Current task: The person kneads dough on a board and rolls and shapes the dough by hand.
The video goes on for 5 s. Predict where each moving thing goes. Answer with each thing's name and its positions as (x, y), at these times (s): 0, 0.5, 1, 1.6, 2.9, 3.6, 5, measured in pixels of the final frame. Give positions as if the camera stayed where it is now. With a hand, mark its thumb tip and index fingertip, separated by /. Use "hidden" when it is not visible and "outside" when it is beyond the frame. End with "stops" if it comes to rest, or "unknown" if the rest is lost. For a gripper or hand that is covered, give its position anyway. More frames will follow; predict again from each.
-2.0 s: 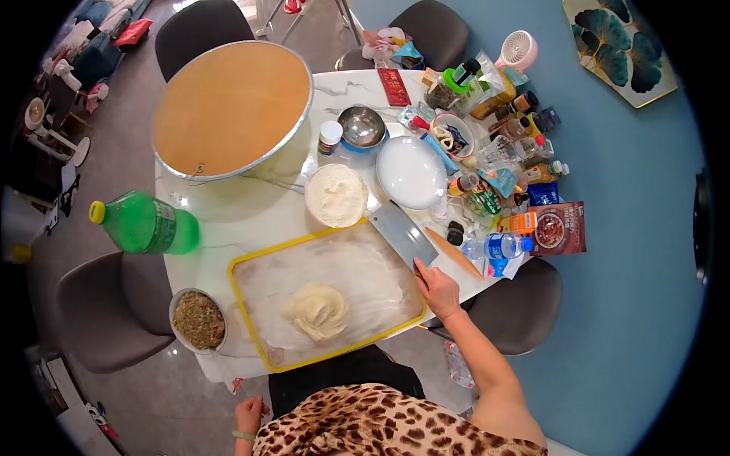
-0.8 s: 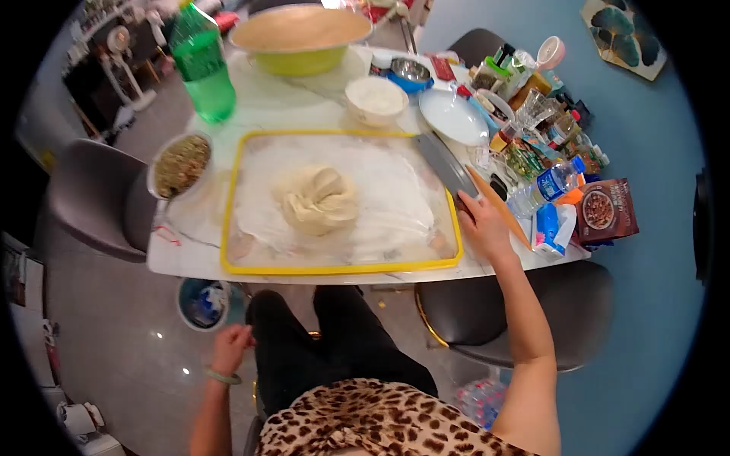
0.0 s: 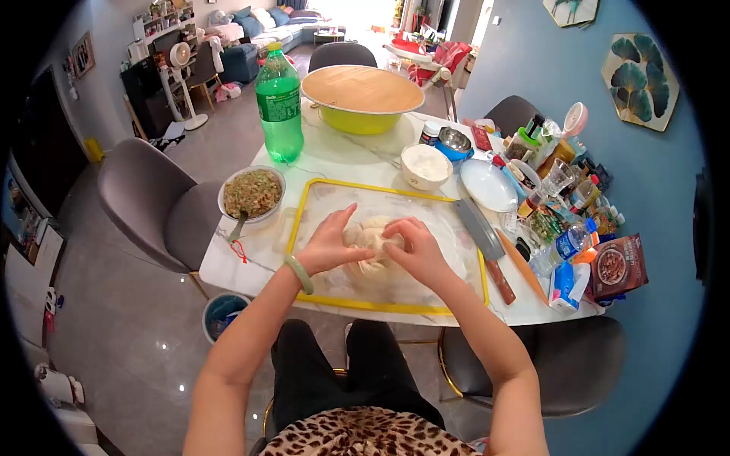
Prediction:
large white dough lump: (374, 243) (379, 252) (363, 251) (388, 242) (415, 253) (416, 254) (396, 249)
left hand: (359, 235)/(343, 189) (357, 232)/(363, 208) (348, 236)/(341, 213) (353, 215)/(351, 210) (397, 231)/(403, 208) (404, 246)/(403, 203) (346, 215)/(369, 208)
right hand: (379, 230)/(380, 220) (372, 191)/(363, 204) (367, 197)/(372, 204) (377, 184)/(375, 189) (402, 227)/(398, 198) (409, 237)/(412, 218) (453, 166)/(437, 173)

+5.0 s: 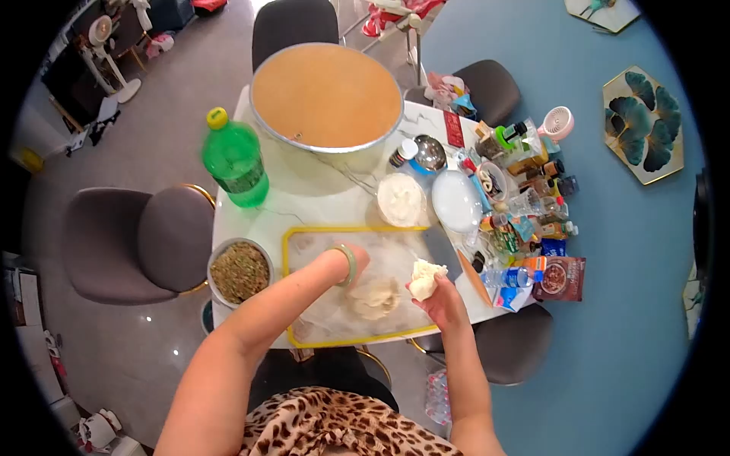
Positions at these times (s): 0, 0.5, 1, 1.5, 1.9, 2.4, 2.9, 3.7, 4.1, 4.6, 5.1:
large white dough lump: (374, 299) (374, 299) (374, 299) (374, 299) (374, 299) (370, 314) (350, 291) (366, 296) (363, 284) (374, 301) (366, 280)
round wooden board with metal rim: (326, 97) (328, 92) (343, 72) (327, 96) stops
small white dough piece: (425, 278) (408, 250) hidden hidden hidden hidden hidden hidden hidden hidden hidden
left hand: (333, 276)/(348, 252) (310, 113)/(321, 119) (326, 74)/(336, 81) (316, 126)/(325, 133) (355, 195)/(348, 200) (357, 298)/(365, 279) (340, 290)/(334, 262) (353, 292)/(358, 284) (350, 289)/(337, 256) (359, 288)/(361, 279) (358, 286)/(343, 260)
right hand: (430, 257)/(414, 248) (407, 226)/(400, 220) (326, 81)/(334, 65) (398, 230)/(391, 221) (421, 280)/(418, 272) (389, 264)/(378, 268) (358, 253)/(359, 254) (370, 255)/(368, 259) (369, 231)/(371, 234) (373, 251)/(369, 258) (374, 233)/(374, 235)

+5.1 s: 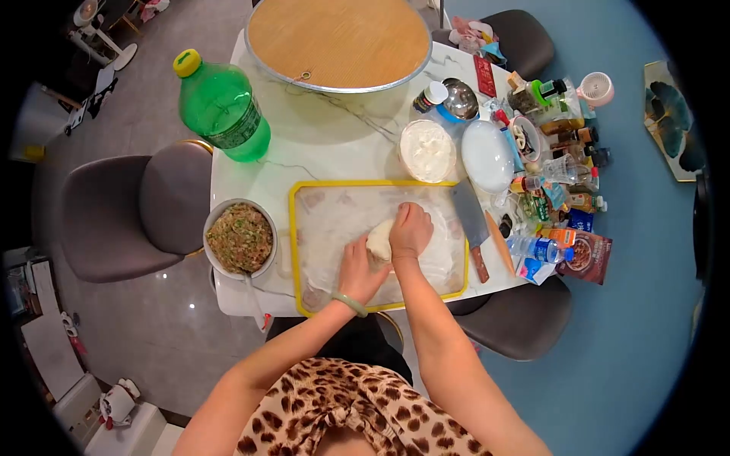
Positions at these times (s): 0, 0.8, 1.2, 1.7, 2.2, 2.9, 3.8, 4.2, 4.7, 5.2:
large white dough lump: (383, 242) (383, 252) (399, 249) (383, 246) (400, 257) (384, 236) (389, 235) (387, 266) (386, 240) (380, 256)
left hand: (374, 250)/(359, 219) (367, 254)/(360, 224) (376, 247)/(370, 226) (362, 245)/(356, 217) (377, 254)/(377, 229) (375, 240)/(358, 211) (375, 235)/(358, 209) (367, 272)/(375, 251) (381, 237)/(357, 208) (364, 243)/(355, 221)
right hand: (394, 189)/(394, 191) (396, 195)/(396, 200) (407, 189)/(393, 195) (389, 193)/(389, 198) (398, 198)/(386, 207) (387, 171)/(389, 179) (395, 176)/(394, 183) (390, 223)/(387, 226) (388, 178)/(384, 180) (392, 277)/(402, 257)

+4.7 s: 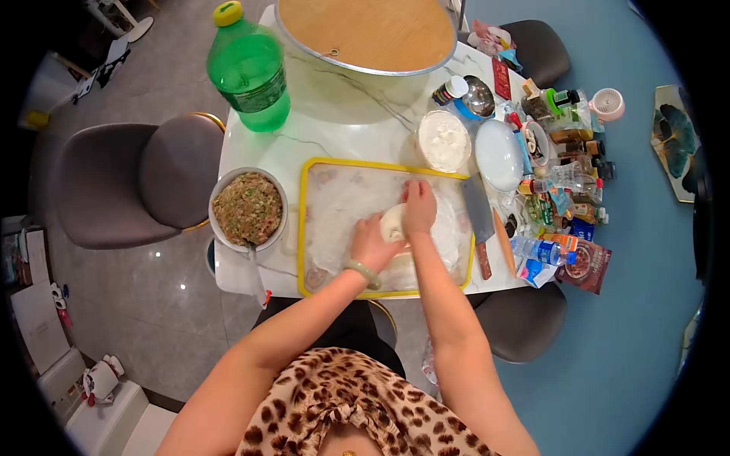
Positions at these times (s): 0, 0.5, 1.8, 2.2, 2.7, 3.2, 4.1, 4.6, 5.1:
large white dough lump: (395, 227) (390, 241) (330, 221) (351, 226) (384, 248) (386, 233) (391, 229) (392, 250) (396, 225)
left hand: (391, 222)/(369, 192) (376, 226)/(367, 203) (311, 213)/(314, 178) (336, 213)/(332, 186) (380, 242)/(383, 215) (380, 227)/(370, 206) (382, 231)/(369, 201) (370, 244)/(382, 222) (388, 227)/(371, 196)
right hand: (402, 164)/(397, 167) (399, 265)/(409, 245) (401, 214)/(427, 191) (343, 258)/(354, 222) (397, 204)/(389, 208) (404, 171)/(402, 182) (409, 169)/(405, 179) (400, 209)/(396, 211) (411, 171)/(408, 179)

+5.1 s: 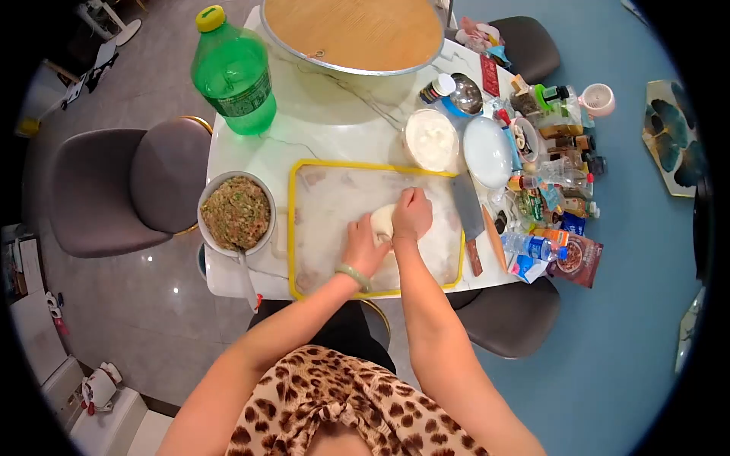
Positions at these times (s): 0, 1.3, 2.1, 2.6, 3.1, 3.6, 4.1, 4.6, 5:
large white dough lump: (386, 225) (398, 245) (390, 220) (388, 240) (393, 220) (385, 241) (391, 220) (387, 242) (395, 219)
left hand: (377, 226)/(359, 196) (378, 240)/(380, 212) (380, 222)/(365, 193) (370, 240)/(377, 213) (382, 218)/(373, 190) (370, 242)/(371, 215) (382, 219)/(368, 194) (370, 251)/(376, 221) (385, 228)/(366, 198)
right hand: (399, 170)/(397, 178) (404, 185)/(391, 189) (400, 171)/(397, 177) (394, 202)/(391, 202) (404, 173)/(402, 178) (394, 200)/(391, 202) (401, 168)/(401, 176) (397, 202)/(393, 205) (406, 168)/(403, 176)

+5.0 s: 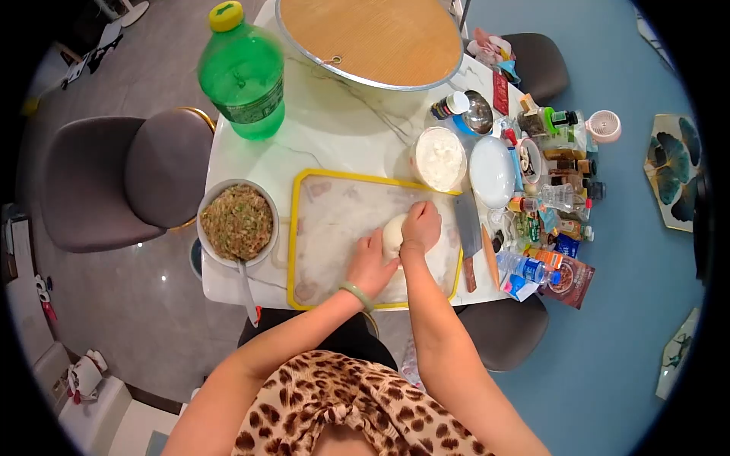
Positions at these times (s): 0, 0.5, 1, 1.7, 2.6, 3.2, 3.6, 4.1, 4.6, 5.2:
large white dough lump: (396, 236) (391, 268) (392, 241) (384, 256) (388, 274) (383, 238) (392, 269) (376, 244) (381, 264) (375, 254)
left hand: (386, 245)/(369, 214) (371, 277)/(386, 246) (380, 251)/(368, 219) (362, 262)/(371, 229) (370, 278)/(388, 254) (371, 249)/(360, 216) (371, 264)/(382, 238) (358, 256)/(349, 223) (366, 268)/(371, 236) (341, 266)/(340, 239)
right hand: (410, 185)/(406, 192) (403, 227)/(395, 229) (409, 186)/(406, 194) (393, 217)/(389, 220) (401, 225)/(391, 230) (402, 172)/(400, 175) (403, 205)/(386, 211) (388, 180)/(387, 188) (385, 207)/(372, 215) (374, 185)/(375, 192)

